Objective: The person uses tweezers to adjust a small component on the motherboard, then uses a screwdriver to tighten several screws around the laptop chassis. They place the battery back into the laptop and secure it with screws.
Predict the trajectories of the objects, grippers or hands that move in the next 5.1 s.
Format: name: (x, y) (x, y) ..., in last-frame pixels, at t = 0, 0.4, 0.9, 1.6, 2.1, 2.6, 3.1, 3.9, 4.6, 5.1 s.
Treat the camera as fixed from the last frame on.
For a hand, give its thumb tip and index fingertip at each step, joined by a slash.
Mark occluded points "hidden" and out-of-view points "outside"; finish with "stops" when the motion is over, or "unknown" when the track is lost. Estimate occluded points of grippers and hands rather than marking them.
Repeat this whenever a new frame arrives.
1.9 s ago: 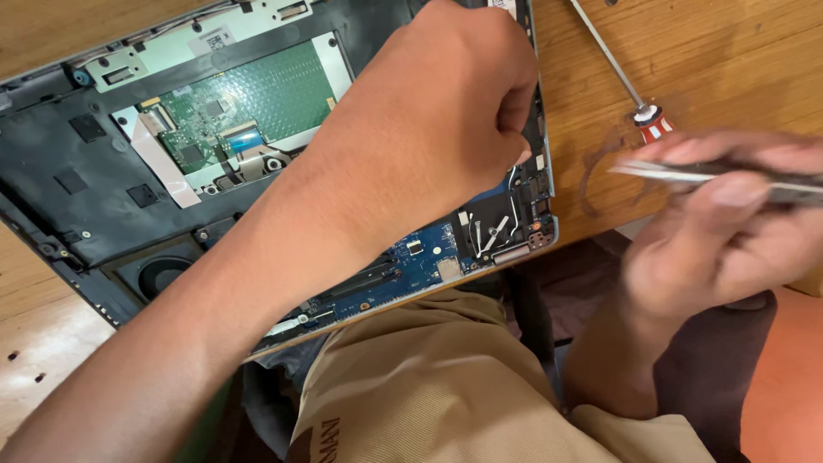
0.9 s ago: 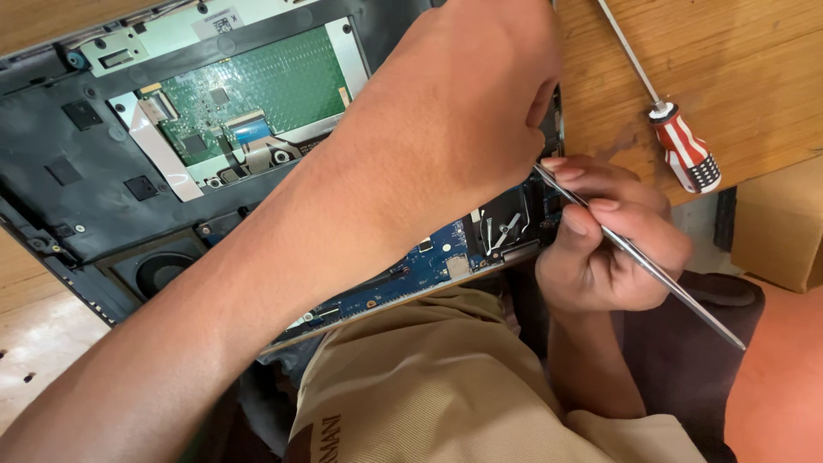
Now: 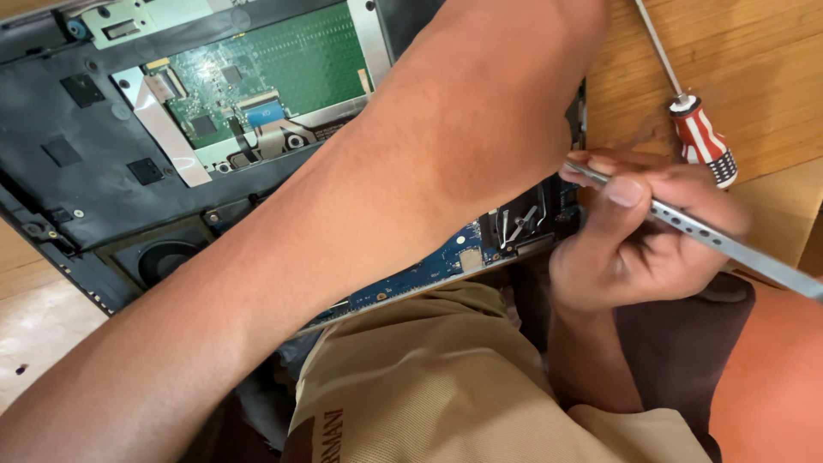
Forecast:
metal tweezers: (714, 238) (723, 222) (728, 218) (725, 209) (717, 201) (716, 202) (709, 242) (699, 195) (705, 180) (701, 189)
left hand: (545, 106)/(564, 63) (566, 114)/(562, 71) (581, 108)/(584, 63) (584, 86)/(596, 53) (586, 84)/(599, 50) (574, 91)/(592, 59) (544, 105)/(558, 83) (533, 96)/(542, 76) (544, 91)/(547, 77) (537, 93)/(551, 73)
right hand: (633, 177)/(664, 175) (644, 162)/(662, 168) (652, 164)/(673, 168) (653, 159)/(669, 169) (644, 153)/(660, 163) (640, 154)/(661, 161) (628, 174)/(660, 171) (635, 151)/(655, 160) (644, 140)/(657, 152) (638, 146)/(651, 158)

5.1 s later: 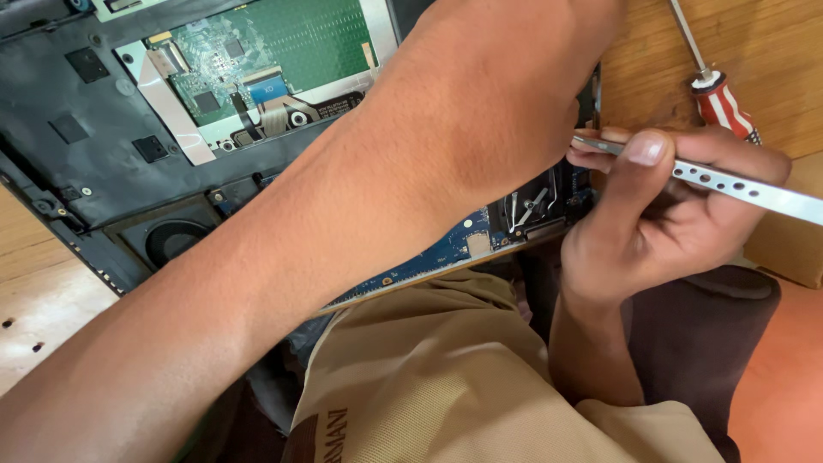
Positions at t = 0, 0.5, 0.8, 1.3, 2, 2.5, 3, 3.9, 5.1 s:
metal tweezers: (723, 184) (725, 196) (713, 242) (727, 207) (723, 192) (724, 193) (725, 201) (726, 211) (718, 211)
left hand: (553, 82)/(569, 61) (575, 72)/(574, 55) (556, 99)/(563, 72) (568, 93)/(574, 76) (567, 82)/(565, 73) (576, 78)/(571, 64) (554, 96)/(554, 89) (566, 104)/(567, 103) (570, 120)/(561, 110)
right hand: (657, 138)/(671, 151) (660, 148)/(682, 152) (640, 166)/(677, 169) (665, 156)/(680, 167) (660, 148)/(677, 157) (656, 148)/(673, 157) (657, 157)/(681, 163) (648, 160)/(662, 171) (646, 161)/(665, 167)

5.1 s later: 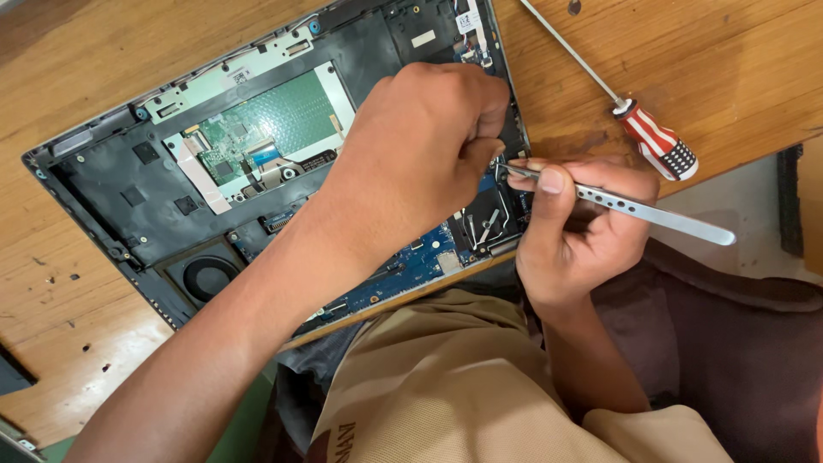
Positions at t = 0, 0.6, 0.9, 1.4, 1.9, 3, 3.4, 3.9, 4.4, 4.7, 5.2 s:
metal tweezers: (620, 205) (609, 214) (617, 210) (619, 208) (592, 232) (574, 240) (589, 225) (601, 211) (603, 195) stops
left hand: (483, 144)/(468, 138) (483, 142)/(475, 139) (487, 142)/(471, 133) (488, 141)/(475, 132) (483, 138)/(470, 132) (475, 136)/(463, 134) (472, 129)/(462, 128) (463, 123)/(468, 123) stops
right hand: (551, 169)/(574, 172) (539, 173)/(570, 171) (544, 173)/(570, 176) (552, 177)/(577, 176) (534, 189)/(561, 183) (523, 198)/(551, 191) (536, 186)/(564, 182) (541, 170)/(571, 169) (539, 156)/(564, 162) stops

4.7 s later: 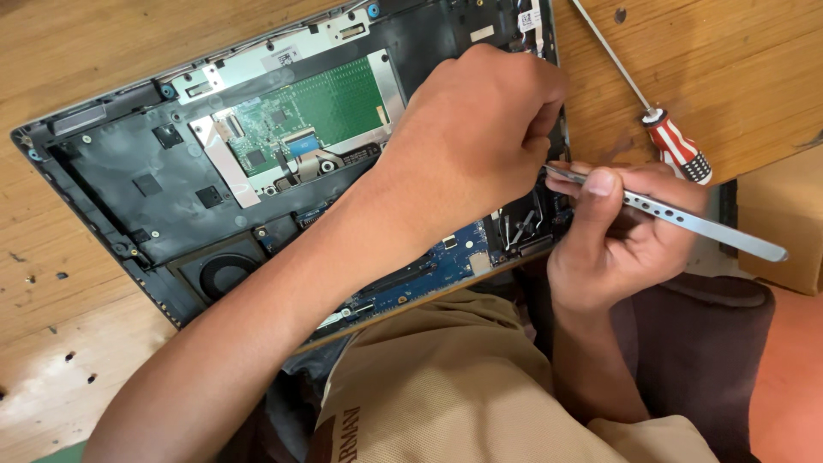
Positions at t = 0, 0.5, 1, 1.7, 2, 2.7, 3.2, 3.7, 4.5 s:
metal tweezers: (666, 213) (667, 215) (644, 234) (634, 241) (655, 225) (663, 217) (666, 213) stops
right hand: (605, 173)/(623, 178) (606, 174)/(623, 178) (585, 188)/(616, 184) (583, 195)/(613, 193) (605, 184)/(627, 184) (604, 177)/(622, 182) (605, 173)/(621, 179) stops

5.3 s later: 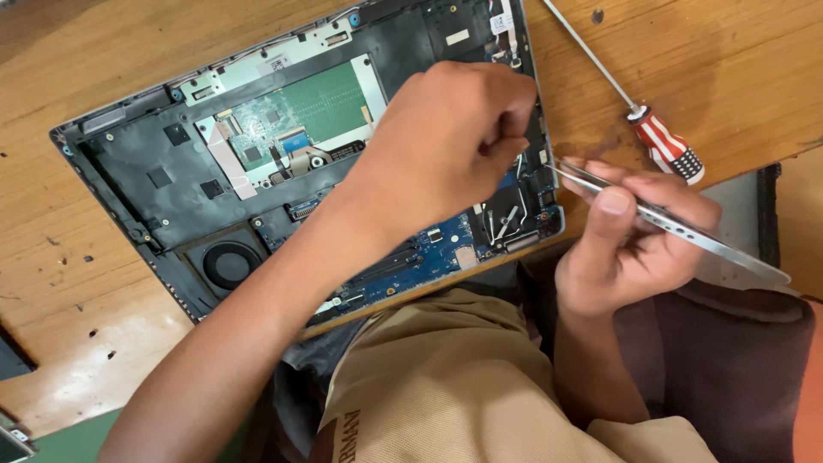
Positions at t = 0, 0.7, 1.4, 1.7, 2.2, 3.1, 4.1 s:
metal tweezers: (669, 223) (794, 195) (717, 52) (727, 59) stops
screwdriver with stars-and-stripes handle: (631, 105) (631, 105) (631, 105) (653, 98) (695, 102) (616, 217) (811, 175)
left hand: (513, 146)/(500, 136) (521, 146)/(498, 138) (550, 142)/(525, 134) (480, 212)/(452, 212) (162, 338)/(150, 341) (451, 219)/(461, 195) (686, 72)/(683, 67)
right hand: (613, 197)/(639, 183) (742, 165)/(793, 144) (718, 88)/(756, 53) (653, 144)/(706, 102) (698, 138)/(746, 120) (621, 219)/(672, 217) (806, 232)/outside

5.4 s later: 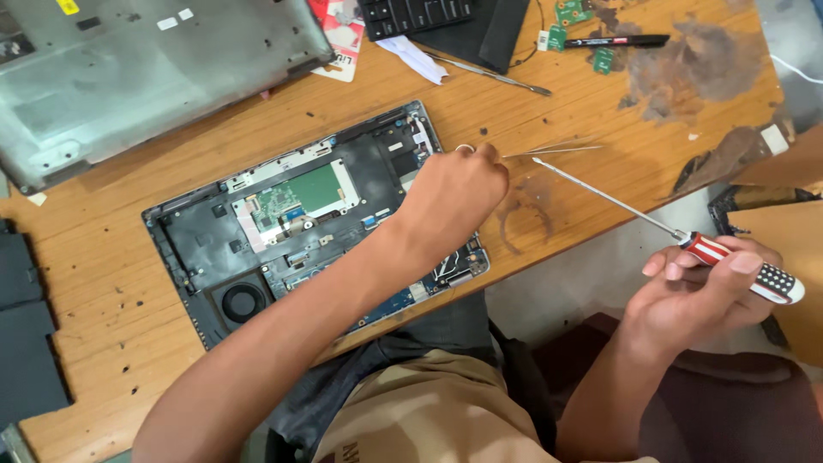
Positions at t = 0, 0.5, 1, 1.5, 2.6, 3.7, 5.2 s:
screwdriver with stars-and-stripes handle: (673, 233) (688, 243) (574, 245) (555, 250) (553, 234) (586, 241) (610, 244)
left hand: (474, 192)/(481, 186) (482, 187)/(492, 169) (398, 234)/(407, 229) (371, 232)/(382, 237) (420, 238)/(421, 225) (389, 246)/(401, 238) (442, 239)/(437, 217)
right hand: (758, 258)/(716, 256) (782, 274)/(731, 263) (656, 257)/(625, 242) (629, 271)/(608, 244) (581, 229)/(557, 233) (601, 240)/(575, 244) (622, 238)/(600, 246)

